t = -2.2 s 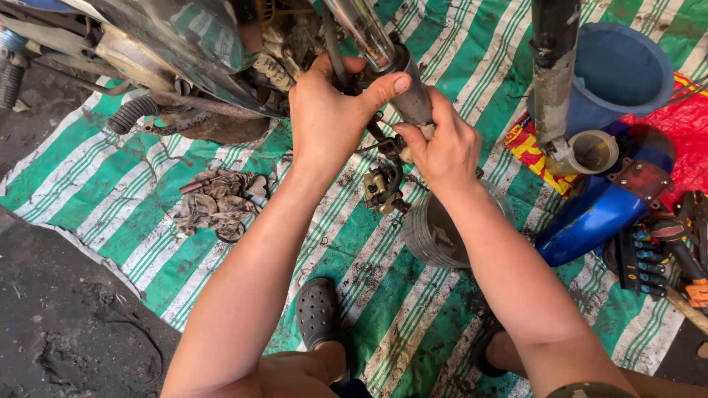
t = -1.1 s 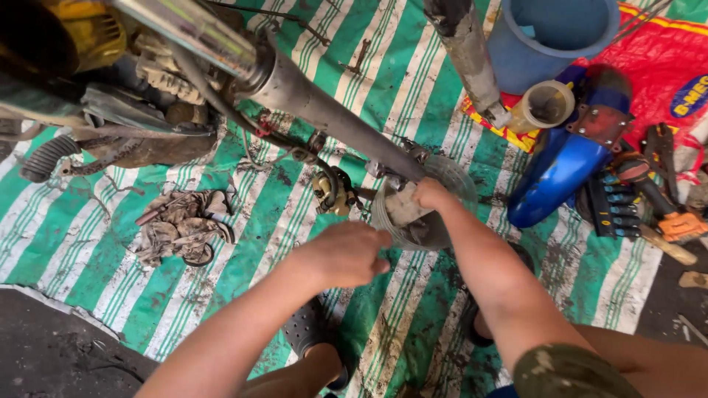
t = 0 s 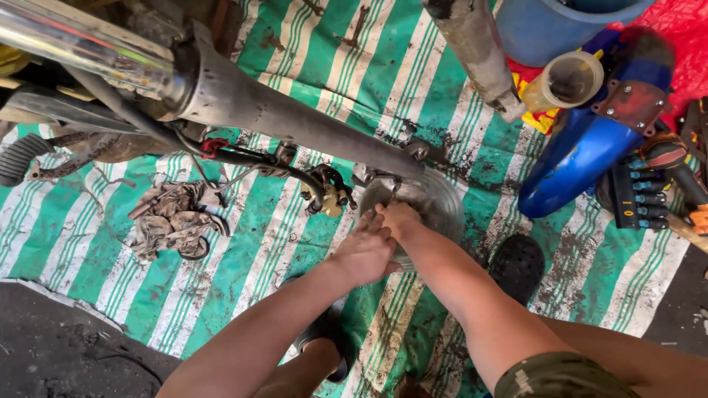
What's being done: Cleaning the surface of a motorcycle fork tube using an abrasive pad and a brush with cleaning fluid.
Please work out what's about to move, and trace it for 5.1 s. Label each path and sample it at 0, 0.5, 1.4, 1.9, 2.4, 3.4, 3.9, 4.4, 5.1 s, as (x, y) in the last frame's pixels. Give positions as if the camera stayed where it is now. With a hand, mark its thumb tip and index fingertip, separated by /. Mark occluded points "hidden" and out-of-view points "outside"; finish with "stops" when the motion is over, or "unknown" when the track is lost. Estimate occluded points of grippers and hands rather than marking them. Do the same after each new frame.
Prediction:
wet grey rag: hidden (402, 234) (415, 217) (419, 214) (426, 207) (446, 198) (99, 176) (369, 181) (362, 165)
brass brake caliper with hose: (326, 191) (326, 191) (326, 191) (326, 191) (326, 191) (326, 191) (311, 212) (319, 199) (319, 199)
left hand: (399, 268)/(386, 243) (401, 227)/(391, 211) (416, 215)/(414, 214) (414, 218)/(406, 187) (408, 211)/(410, 195) (391, 234)/(384, 217) (271, 179)/(273, 154) (282, 199)/(276, 169) (291, 222)/(284, 190)
right hand: (378, 219)/(381, 216) (410, 226)/(409, 224) (415, 180)/(401, 189) (410, 196)/(415, 189) (424, 201)/(419, 184) (427, 184)/(438, 181) (193, 126)/(193, 57) (373, 167)/(397, 140) (351, 171)/(374, 112)

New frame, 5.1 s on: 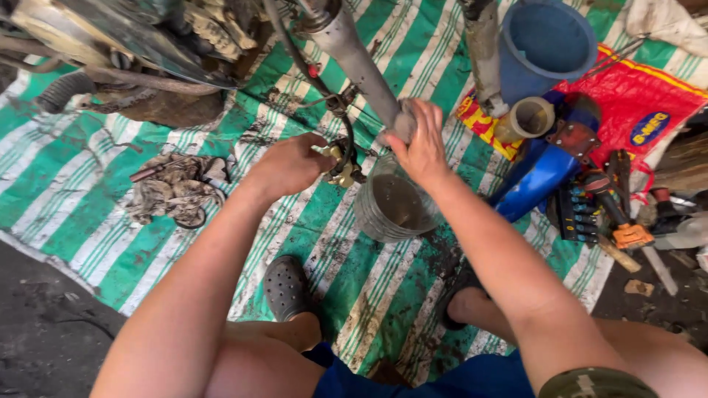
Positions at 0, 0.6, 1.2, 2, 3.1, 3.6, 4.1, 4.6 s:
tan abrasive pad: hidden hidden hidden hidden hidden (385, 190) (415, 179) (395, 189)
wet grey rag: (403, 122) (431, 153) (420, 164) (423, 166) (386, 235) (409, 209) stops
left hand: (333, 165)/(323, 148) (360, 204)/(356, 189) (326, 211)/(324, 195) (348, 208)/(342, 189) (342, 214)/(335, 199) (365, 202)/(365, 195) (384, 183)/(380, 171) (390, 186)/(389, 184)
right hand: (382, 138)/(406, 99) (422, 161)/(441, 140) (410, 174)/(422, 168) (414, 187)/(421, 173) (383, 236)/(385, 229) (400, 196)/(398, 193) (422, 171)/(421, 163) (405, 188)/(409, 170)

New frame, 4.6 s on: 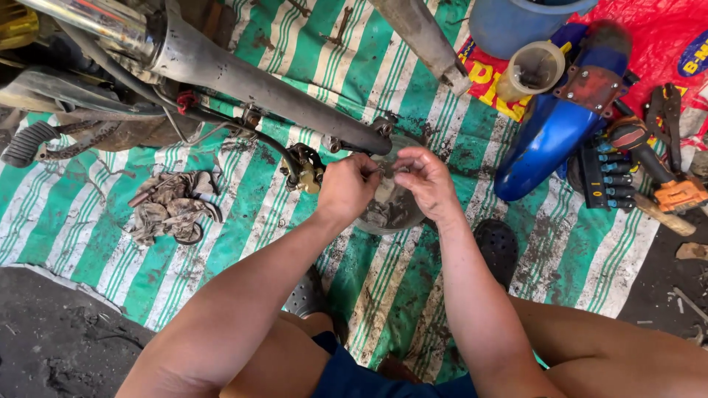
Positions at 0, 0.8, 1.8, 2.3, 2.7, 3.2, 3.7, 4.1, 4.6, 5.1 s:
tan abrasive pad: (385, 180) (396, 162) (386, 167) (384, 172) (406, 163) (386, 162) (385, 156) (385, 159) (411, 170) (381, 130)
sanded grey fork tube: (271, 94) (271, 94) (271, 94) (271, 94) (271, 94) (283, 109) stops
left hand: (377, 179)/(377, 177) (359, 165)/(324, 162) (347, 165)/(322, 140) (347, 166)/(320, 133) (345, 167)/(308, 139) (345, 140)/(330, 161) (344, 136)/(330, 163) (345, 138)/(330, 165) (339, 136)/(324, 164) (346, 137)/(332, 163)
right hand: (396, 177)/(398, 155) (392, 151)/(397, 141) (396, 140)/(393, 136) (398, 145)/(396, 146) (425, 147)/(416, 145) (394, 138)/(393, 134) (392, 128)/(393, 136) (396, 136)/(391, 130) (434, 146)/(421, 149) (391, 116)/(399, 93)

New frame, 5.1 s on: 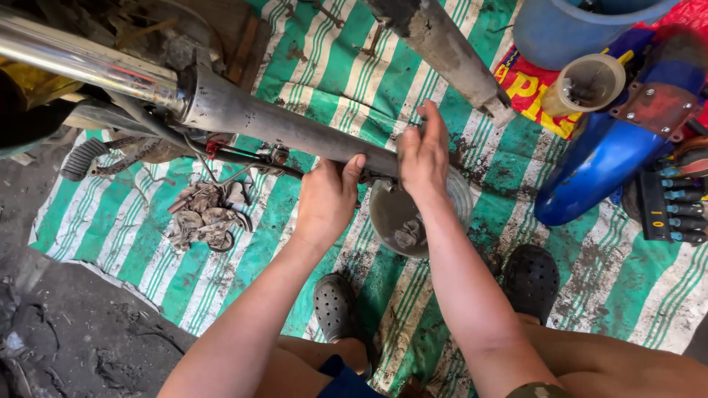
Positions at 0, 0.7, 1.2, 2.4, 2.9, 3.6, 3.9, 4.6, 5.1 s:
tan abrasive pad: (403, 144) (398, 132) (421, 136) (424, 185) (415, 193) (407, 216) (417, 206) (382, 181) (413, 159)
left hand: (364, 155)/(351, 180) (339, 151)/(348, 162) (343, 154)/(350, 177) (341, 196)/(331, 176) (400, 207)/(394, 197) (406, 222)/(412, 209) (347, 207)/(361, 194) (335, 173)/(334, 136) (334, 164)/(350, 144)
right hand: (413, 130)/(423, 104) (411, 111)/(402, 109) (440, 119)/(431, 125) (429, 175)/(439, 167) (438, 171)/(429, 168) (419, 189)/(413, 197) (437, 191)/(432, 198) (355, 205)/(386, 172) (397, 169)/(417, 155)

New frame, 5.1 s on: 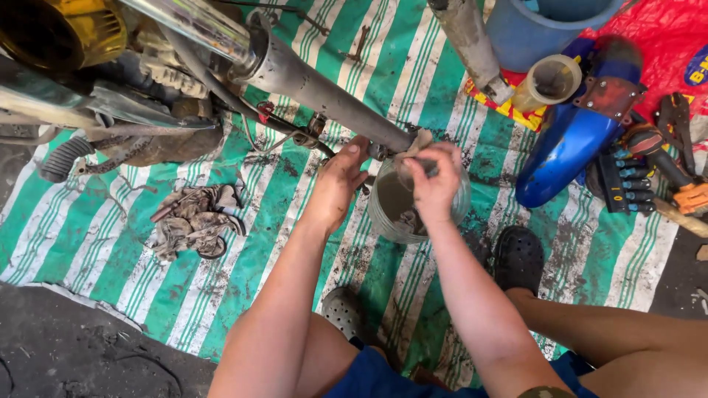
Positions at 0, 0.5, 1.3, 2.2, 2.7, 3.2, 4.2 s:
tan abrasive pad: (414, 151) (389, 158) (394, 158) (381, 163) (400, 152) (391, 156) (388, 159)
left hand: (355, 146)/(362, 133) (359, 147)/(370, 134) (366, 147)/(370, 137) (368, 149)/(367, 140) (363, 145)/(363, 137) (366, 148)/(367, 137) (370, 148)/(367, 138)
right hand: (399, 161)/(418, 147) (377, 169)/(392, 129) (374, 167)/(393, 135) (367, 165)/(392, 135) (378, 165)/(392, 131) (372, 165)/(390, 130) (371, 165)/(393, 133)

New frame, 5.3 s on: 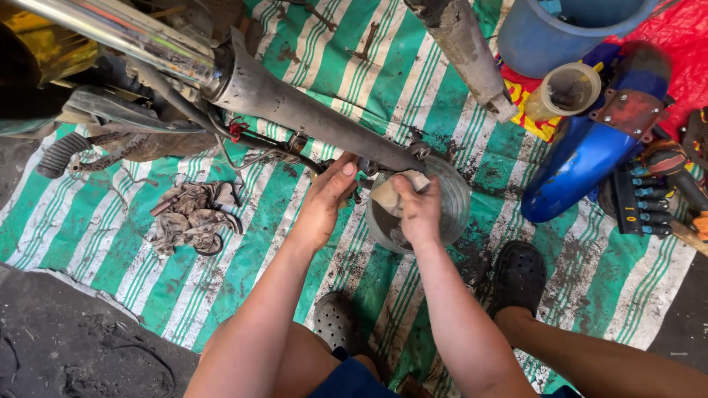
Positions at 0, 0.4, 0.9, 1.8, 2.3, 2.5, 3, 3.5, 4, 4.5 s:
sanded grey fork tube: (317, 121) (320, 123) (307, 131) (307, 131) (302, 119) (295, 132) (311, 120) (306, 128) (308, 135) (298, 138)
brass brake caliper with hose: (324, 169) (324, 169) (324, 169) (337, 188) (347, 208) (356, 207) (356, 199) (362, 200) (345, 198) hidden
left hand: (353, 166)/(354, 146) (363, 169)/(362, 146) (338, 195)/(329, 200) (310, 173)/(296, 136) (314, 158)/(313, 158) (328, 158)/(322, 155) (351, 162)/(293, 87) (366, 146)/(307, 98) (305, 152)/(282, 122) (362, 120)/(279, 111)
right hand: (394, 173)/(408, 178) (399, 177)/(397, 182) (413, 202)/(422, 177) (390, 170)/(417, 131) (396, 185)/(392, 125) (409, 194)/(388, 133) (396, 170)/(404, 133) (416, 187)/(403, 135) (412, 178)/(422, 138) (401, 176)/(430, 157)

